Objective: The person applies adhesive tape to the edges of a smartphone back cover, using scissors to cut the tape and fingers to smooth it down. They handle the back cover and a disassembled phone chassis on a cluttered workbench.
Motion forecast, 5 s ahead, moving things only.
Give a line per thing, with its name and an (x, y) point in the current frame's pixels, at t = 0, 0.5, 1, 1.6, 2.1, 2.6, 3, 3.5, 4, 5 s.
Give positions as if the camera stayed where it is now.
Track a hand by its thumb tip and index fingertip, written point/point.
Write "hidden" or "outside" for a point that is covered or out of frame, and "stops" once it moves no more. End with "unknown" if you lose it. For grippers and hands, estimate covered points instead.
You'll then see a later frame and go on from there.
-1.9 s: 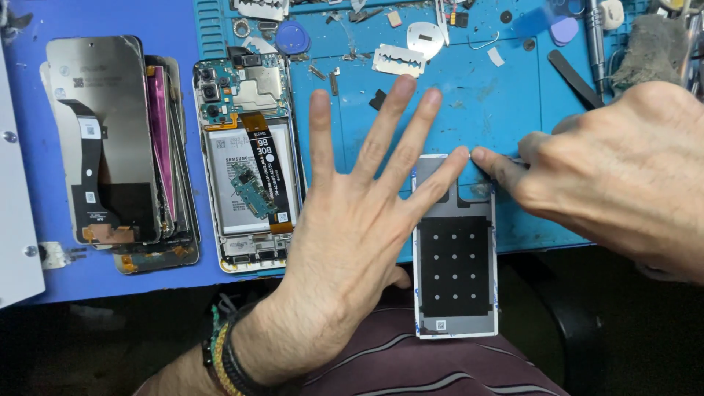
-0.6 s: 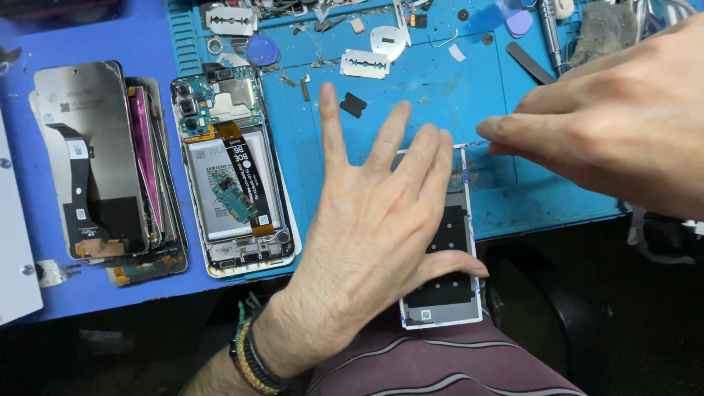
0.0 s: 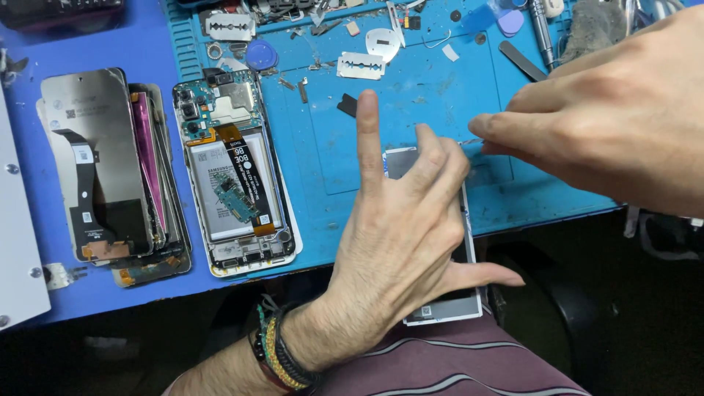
thin adhesive tape roll: hidden (511, 129) (582, 100) (608, 124) (619, 121) (609, 118) (610, 113) (610, 116) (625, 118) outside
small metal scissors: hidden hidden (644, 75) (640, 57) (533, 251) (478, 184) (475, 178) (476, 177) (570, 117) outside
left hand: (523, 282)/(437, 168) (473, 212)/(427, 106) (486, 157)/(481, 140) (485, 150)/(486, 147) (498, 143)/(496, 141) (489, 147)/(488, 140) (487, 147)/(486, 138) (485, 144)/(485, 135) (495, 144)/(497, 131) (535, 268)/(473, 171)
right hand: (518, 129)/(491, 127) (541, 123)/(513, 111) outside (649, 82)/(674, 50) (549, 283)/(579, 267) (493, 215)/(527, 204) (491, 204)/(524, 202) (492, 208)/(518, 200) (665, 108)/(647, 119) outside

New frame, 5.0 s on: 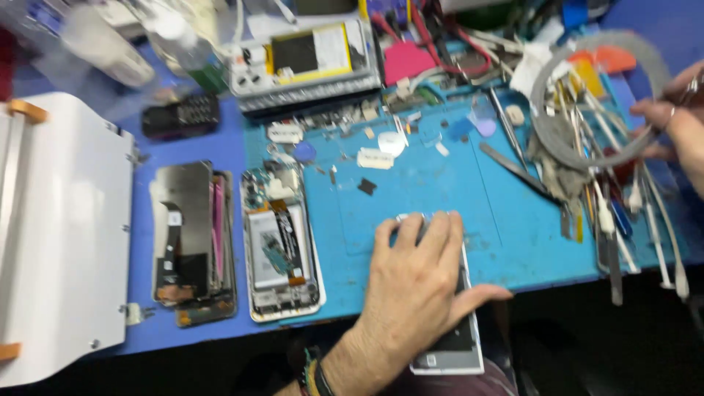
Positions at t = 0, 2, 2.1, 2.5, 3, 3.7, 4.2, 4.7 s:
smartphone back cover: (451, 303) (451, 303) (451, 303) (451, 303) (419, 263) (413, 264) (434, 273) (427, 282)
thin adhesive tape roll: (600, 99) outside outside hidden hidden hidden hidden hidden
small metal scissors: (684, 97) hidden hidden hidden hidden (509, 206) stops
left hand: (511, 293)/(455, 222) (340, 295)/(341, 277) (333, 296)/(334, 277) (340, 298)/(343, 285) (393, 299)/(408, 310) (397, 331)/(397, 348) (413, 337)/(411, 352) (401, 319)/(405, 290)
right hand: (659, 108)/(672, 86) outside outside outside (687, 265)/(669, 235) (520, 209)/(521, 179) (490, 178)/(483, 179) (462, 189)/(459, 195)

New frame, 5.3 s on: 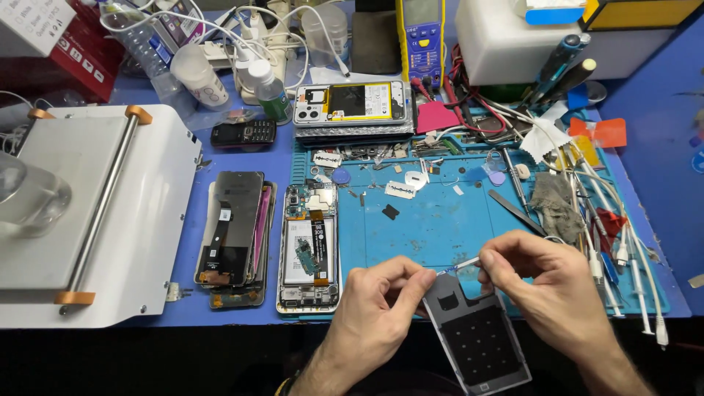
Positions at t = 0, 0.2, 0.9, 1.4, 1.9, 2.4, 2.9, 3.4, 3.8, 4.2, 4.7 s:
smartphone back cover: (473, 327) (473, 325) (460, 328) (452, 322) (452, 309) (452, 288) (407, 233) (386, 228) (408, 228) (414, 236) (410, 241)
left hand: (430, 279)/(435, 294) (427, 279)/(430, 295) (452, 275)/(469, 276) (446, 272)/(457, 264) (443, 276)/(453, 268) (457, 292)/(466, 281) (404, 240)/(405, 186) (346, 231)/(437, 235) (383, 241)/(448, 231) (383, 245)/(452, 237) (381, 247)/(452, 242)
right hand: (483, 265)/(480, 268) (491, 258)/(475, 260) (489, 255)/(477, 251) (476, 279)/(476, 284) (485, 269)/(482, 274) (485, 265)/(483, 265) (481, 294)/(471, 281) (480, 300)/(473, 289) (465, 300)/(465, 291) (461, 300)/(460, 291) (461, 306)/(457, 293)

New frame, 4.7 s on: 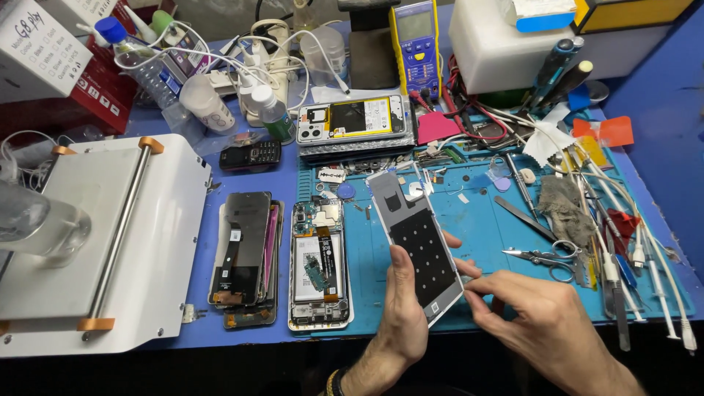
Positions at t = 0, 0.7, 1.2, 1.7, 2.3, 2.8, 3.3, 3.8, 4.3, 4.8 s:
smartphone back cover: (416, 244) (399, 239) (425, 267) (436, 320) (436, 303) (449, 312) stops
white tape backing strip: hidden (440, 251) (493, 256) hidden hidden hidden hidden hidden hidden hidden
left hand: (389, 252)/(460, 244) (365, 239)/(439, 244) (384, 258)/(463, 263) (387, 303)/(461, 299) (379, 288)/(468, 298) (397, 297)/(474, 307) (408, 298)/(476, 322) (404, 295)/(472, 302) (407, 293)/(479, 323) (411, 286)/(485, 339)
right hand: (473, 309)/(469, 295) (472, 302)/(469, 290) (530, 244)/(527, 239) unknown

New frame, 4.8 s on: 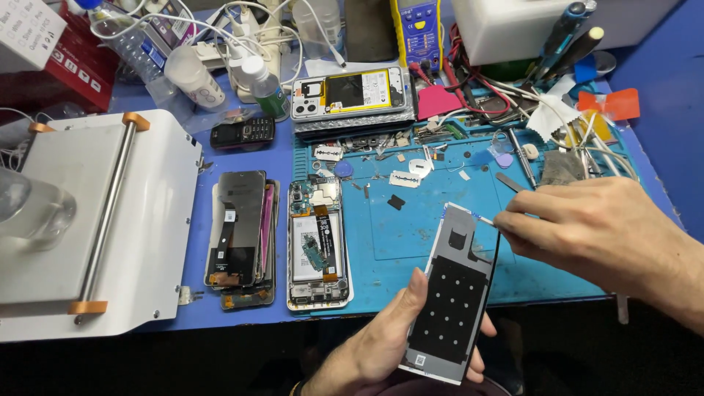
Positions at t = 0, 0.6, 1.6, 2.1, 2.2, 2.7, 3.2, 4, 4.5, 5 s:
left hand: (412, 267)/(486, 320) (413, 272)/(485, 297) (404, 267)/(484, 285) (397, 266)/(488, 308) (390, 266)/(483, 294) (387, 266)/(474, 266) (393, 264)/(480, 278) (403, 267)/(484, 299) (388, 258)/(482, 265) (386, 259)/(482, 264)
right hand: (520, 240)/(505, 218) (518, 235)/(509, 219) (514, 220)/(513, 217) (523, 232)/(508, 207) (522, 226)/(512, 208) (525, 223)/(505, 214) (517, 224)/(511, 222) (522, 232)/(500, 213) (509, 218)/(499, 209) (517, 220)/(497, 209)

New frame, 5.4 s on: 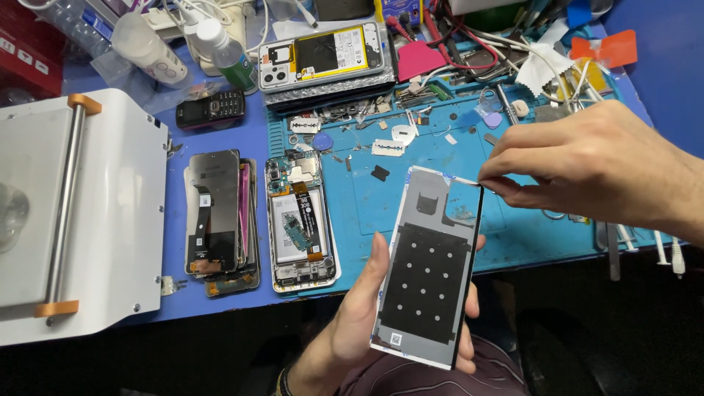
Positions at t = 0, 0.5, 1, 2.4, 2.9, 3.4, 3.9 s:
smartphone back cover: (428, 268) (447, 284) (437, 269) (410, 208) (380, 224) (357, 208) (357, 202)
white tape backing strip: (451, 177) (477, 126) (487, 157) hidden (480, 166) stops
left hand: (375, 232)/(476, 235) (388, 243)/(489, 258) (384, 233)/(484, 239) (461, 327)/(401, 194) (289, 201)/(412, 179) (278, 209)/(361, 145) (288, 210)/(361, 140)
right hand: (507, 187)/(497, 179) (509, 120)/(514, 113) (544, 159)/(546, 148) (460, 276)/(441, 145) (505, 223)/(486, 186) (477, 245)/(459, 235) (469, 247)/(453, 238)

